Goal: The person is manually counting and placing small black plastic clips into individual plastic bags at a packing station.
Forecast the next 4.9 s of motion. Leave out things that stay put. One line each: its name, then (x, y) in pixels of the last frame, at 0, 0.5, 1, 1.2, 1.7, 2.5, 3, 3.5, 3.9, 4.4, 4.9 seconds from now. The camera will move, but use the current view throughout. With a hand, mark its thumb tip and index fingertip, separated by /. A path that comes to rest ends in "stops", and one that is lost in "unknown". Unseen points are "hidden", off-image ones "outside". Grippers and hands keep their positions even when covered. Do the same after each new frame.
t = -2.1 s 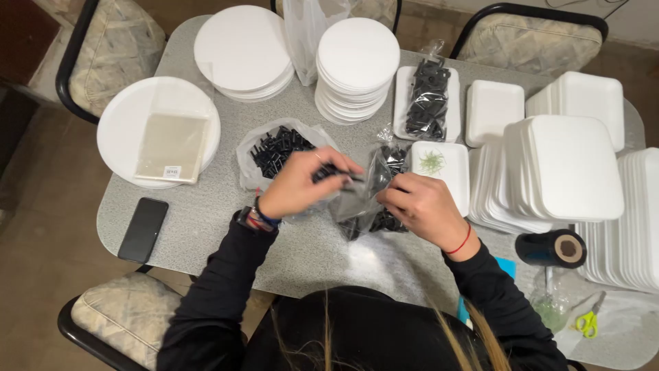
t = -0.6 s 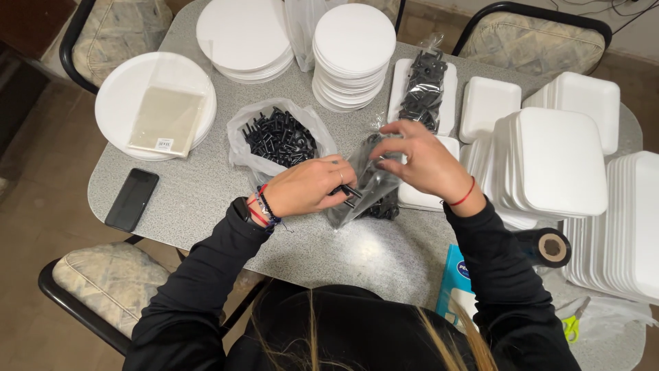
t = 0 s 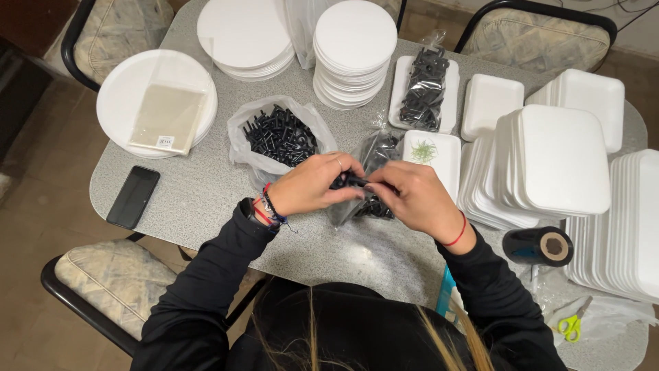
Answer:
small clear plastic bag: (352, 204) (351, 200) (355, 189) (357, 190) (357, 173) (346, 178) (349, 173) (346, 174) (347, 175) (342, 173) (340, 166)
black plastic clip: (356, 181) (381, 186) (373, 163) (372, 165) hidden hidden hidden hidden hidden hidden hidden
black plastic clip: (339, 181) (344, 181) (344, 183) (343, 182) (337, 171) (339, 144) (347, 118) (341, 117) (349, 120) (380, 113) (409, 141)
left hand: (361, 199)/(357, 174) (362, 201)/(365, 168) (361, 199)/(357, 181) (360, 198)/(358, 179) (354, 186)/(350, 168) (356, 159)/(364, 100) (353, 128)/(347, 98) (324, 100)/(346, 87) (332, 103)/(353, 90) (306, 91)/(316, 95) (336, 133)/(338, 133)
right hand: (370, 188)/(373, 181) (391, 177)/(392, 172) (383, 158)/(383, 149) (381, 165)/(374, 157) (392, 141)/(378, 136) (356, 141)/(358, 131) (363, 117)/(370, 114) (348, 136)/(352, 110) (363, 126)/(362, 116) (395, 123)/(397, 108) (419, 147)/(416, 131)

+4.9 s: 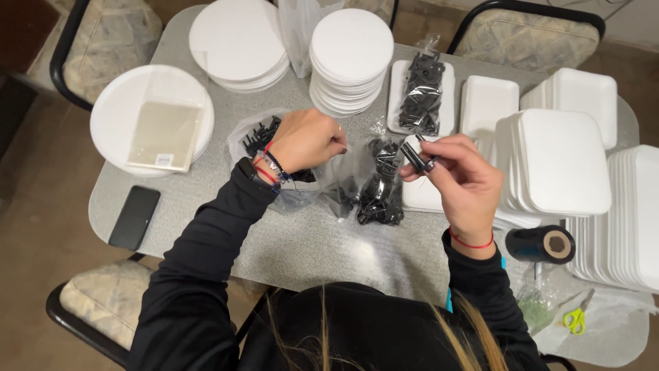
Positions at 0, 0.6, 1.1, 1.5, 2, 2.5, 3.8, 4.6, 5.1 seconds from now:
small clear plastic bag: (345, 180) (348, 183) (347, 183) (345, 183) (362, 185) (365, 178) (355, 177) stops
black plastic clip: (417, 157) (367, 157) (382, 165) (371, 179) (414, 166) (413, 167) hidden hidden hidden
left hand: (340, 147)/(341, 147) (357, 149)/(354, 148) (352, 144)/(356, 136) (358, 150)/(357, 150) (348, 165)/(358, 162) (340, 156)/(369, 140) (346, 160)/(367, 136) (339, 171)/(375, 133) (346, 186)/(380, 140)
right hand: (427, 162)/(424, 147) (379, 173)/(377, 164) (388, 176)/(392, 170) (360, 193)/(377, 181) (401, 176)/(417, 170) (404, 176)/(415, 170) (364, 210)/(351, 175) (383, 173)/(368, 165) (368, 197)/(353, 193)

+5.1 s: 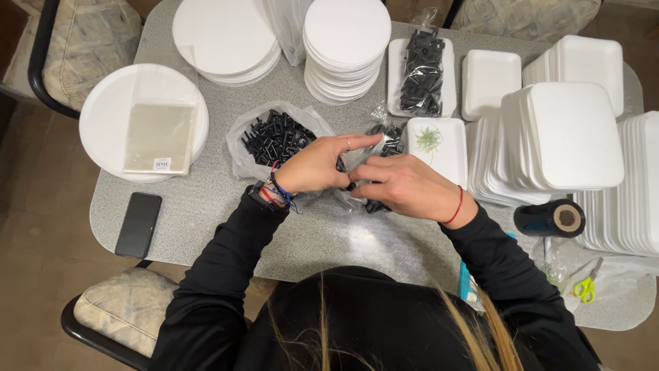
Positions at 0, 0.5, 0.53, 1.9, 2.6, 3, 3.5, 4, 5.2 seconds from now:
black plastic clip: hidden hidden hidden hidden hidden hidden (275, 135) (296, 126) hidden
left hand: (351, 185)/(382, 135) (339, 167)/(368, 131) (341, 164)/(367, 131) (326, 154)/(326, 160) (283, 158)/(281, 156) (268, 161)/(269, 159) (273, 133)/(275, 128) (288, 119)/(291, 111) (294, 149)/(296, 146)
right hand: (375, 197)/(360, 195) (399, 187)/(387, 179) (400, 185)/(386, 179) (400, 171)/(387, 165) (384, 183)/(380, 174) stops

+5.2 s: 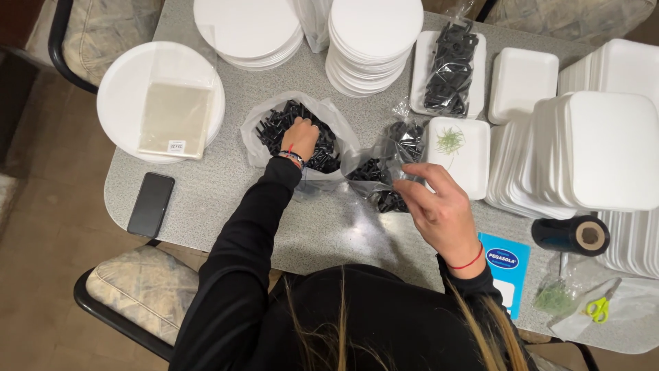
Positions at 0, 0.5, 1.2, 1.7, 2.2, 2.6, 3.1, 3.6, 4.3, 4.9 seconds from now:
black plastic clip: hidden hidden hidden hidden (371, 156) (392, 166) hidden hidden hidden hidden
left hand: (308, 139)/(311, 136) (350, 132)/(353, 119) (322, 105)/(325, 104) (302, 126)/(306, 122) (361, 150)/(368, 141) (370, 167)/(391, 160) (301, 126)/(305, 124) (298, 114)/(296, 112) (370, 161)/(376, 154) (332, 109)/(337, 107)

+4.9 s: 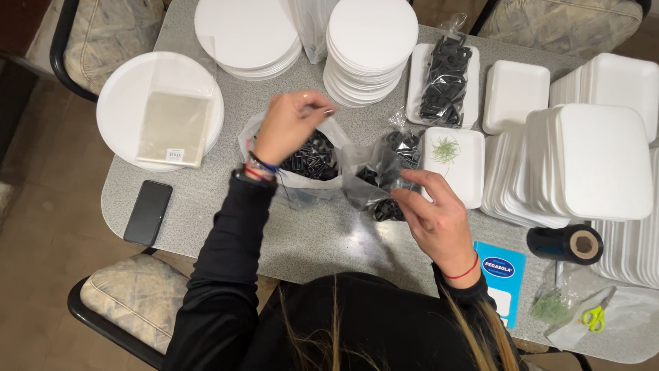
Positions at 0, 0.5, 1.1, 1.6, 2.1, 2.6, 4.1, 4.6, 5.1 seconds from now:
small clear plastic bag: (373, 173) (374, 174) (374, 175) (374, 176) (381, 185) (373, 181) (380, 185) (371, 176) (372, 177)
black plastic clip: hidden hidden hidden (293, 128) (384, 169) hidden hidden hidden hidden
left hand: (331, 112)/(336, 111) (285, 118)/(286, 117) (277, 127)/(279, 115) (283, 126)/(291, 115) (376, 160)/(377, 159) (305, 120)/(310, 119) (377, 169)/(375, 157) (292, 133)/(293, 130) (286, 129)/(287, 126)

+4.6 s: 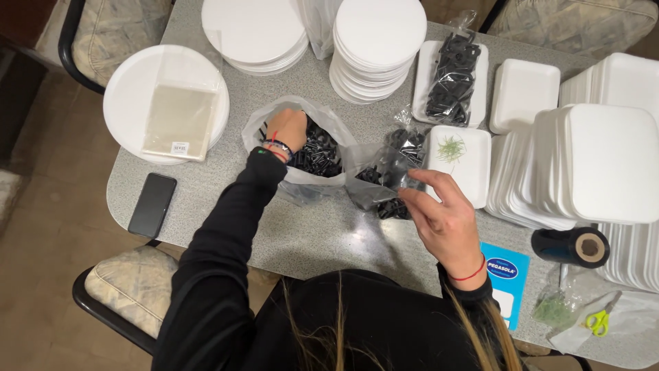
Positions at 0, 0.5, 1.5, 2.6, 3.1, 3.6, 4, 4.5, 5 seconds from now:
small clear plastic bag: (376, 173) (376, 174) (375, 172) (376, 178) (374, 179) (372, 180) (372, 181) (373, 194) (362, 200)
interlocked black plastic clips: hidden hidden hidden (299, 132) (291, 133) (286, 131) (300, 134) (363, 163) (365, 162)
left hand: (296, 129)/(297, 126) (290, 125)/(291, 122) (312, 111)/(320, 117) (286, 127)/(286, 124) (279, 121)/(283, 122) (252, 113)/(285, 119) (290, 136)/(296, 125) (375, 178)/(379, 152) (374, 170)/(381, 137)
right hand: (404, 200)/(403, 191) (405, 200)/(404, 190) (404, 199)/(402, 190) (405, 201)/(404, 191) (401, 205)/(400, 194) (400, 206)/(399, 197) (401, 206)/(400, 197) (390, 211)/(404, 188) (372, 179)/(381, 149)

